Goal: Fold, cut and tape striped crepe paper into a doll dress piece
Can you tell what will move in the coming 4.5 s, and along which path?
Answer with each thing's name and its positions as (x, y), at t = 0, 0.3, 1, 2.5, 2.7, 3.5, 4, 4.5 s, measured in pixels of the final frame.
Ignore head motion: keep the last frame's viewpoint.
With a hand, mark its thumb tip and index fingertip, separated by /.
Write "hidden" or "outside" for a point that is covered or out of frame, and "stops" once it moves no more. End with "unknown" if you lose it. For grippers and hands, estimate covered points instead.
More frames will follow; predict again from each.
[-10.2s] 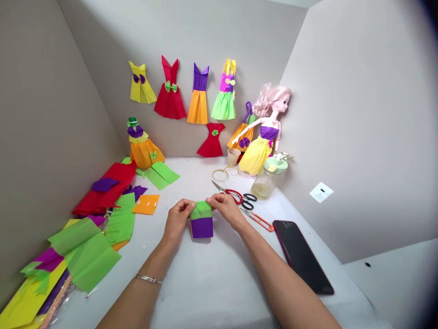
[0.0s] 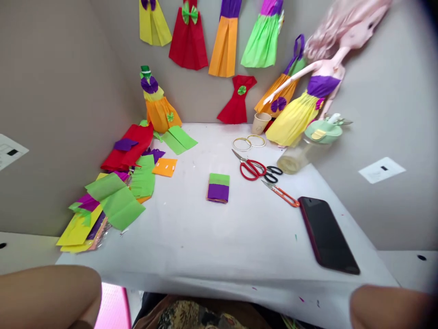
striped purple, green and peach crepe paper: (218, 188) (218, 188) (215, 194) (211, 184) (209, 185) (199, 178) stops
red-handled scissors: (249, 166) (249, 166) (249, 166) (249, 166) (249, 166) (245, 166) (253, 157) (260, 156)

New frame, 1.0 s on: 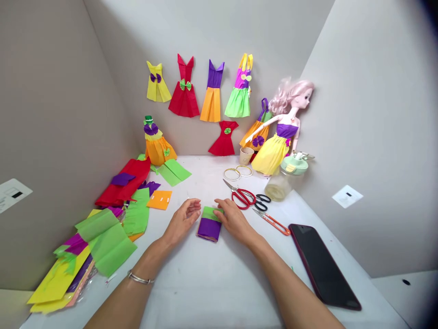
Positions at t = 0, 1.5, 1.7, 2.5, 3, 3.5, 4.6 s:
striped purple, green and peach crepe paper: (210, 225) (206, 215) (204, 216) (194, 209) stops
red-handled scissors: (240, 195) (240, 195) (240, 195) (236, 195) (242, 187) (248, 186) (240, 187)
left hand: (201, 212)/(200, 203) (205, 214)/(203, 205) (207, 217)/(205, 204) (190, 203)/(190, 193) (190, 203)/(191, 194) (192, 204)/(191, 194) (193, 205)/(193, 196)
right hand: (217, 213)/(214, 202) (215, 208)/(215, 209) (213, 210)/(214, 210) (243, 201)/(240, 194) (248, 194)/(248, 186) (253, 191)/(254, 184) (230, 203)/(227, 198)

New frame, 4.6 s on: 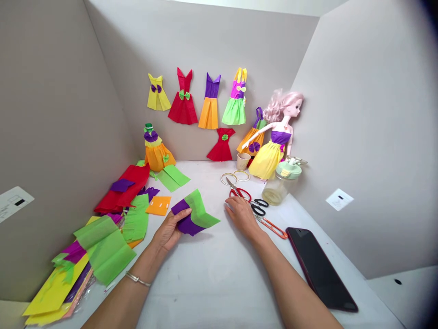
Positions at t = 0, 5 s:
right hand: (229, 208)/(226, 203) (197, 221)/(187, 214)

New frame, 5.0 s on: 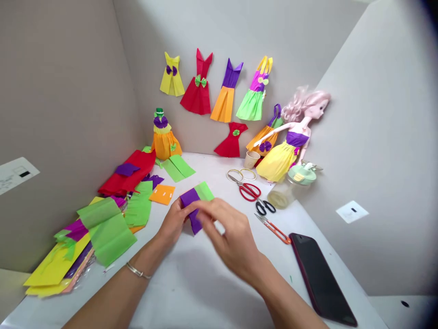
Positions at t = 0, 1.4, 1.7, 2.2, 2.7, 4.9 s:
striped purple, green and peach crepe paper: (196, 203) (214, 219) (213, 215) (223, 218) (217, 228) (217, 228)
left hand: (200, 202)/(198, 194) (213, 215)/(211, 209) (209, 211)/(208, 210) (191, 197)/(187, 199) (189, 208)/(192, 199) (226, 274)/(234, 263)
right hand: (206, 216)/(195, 207) (216, 206)/(216, 209) (220, 207)/(219, 205) (246, 188)/(243, 179) (244, 195)/(240, 190) (230, 200)/(224, 199)

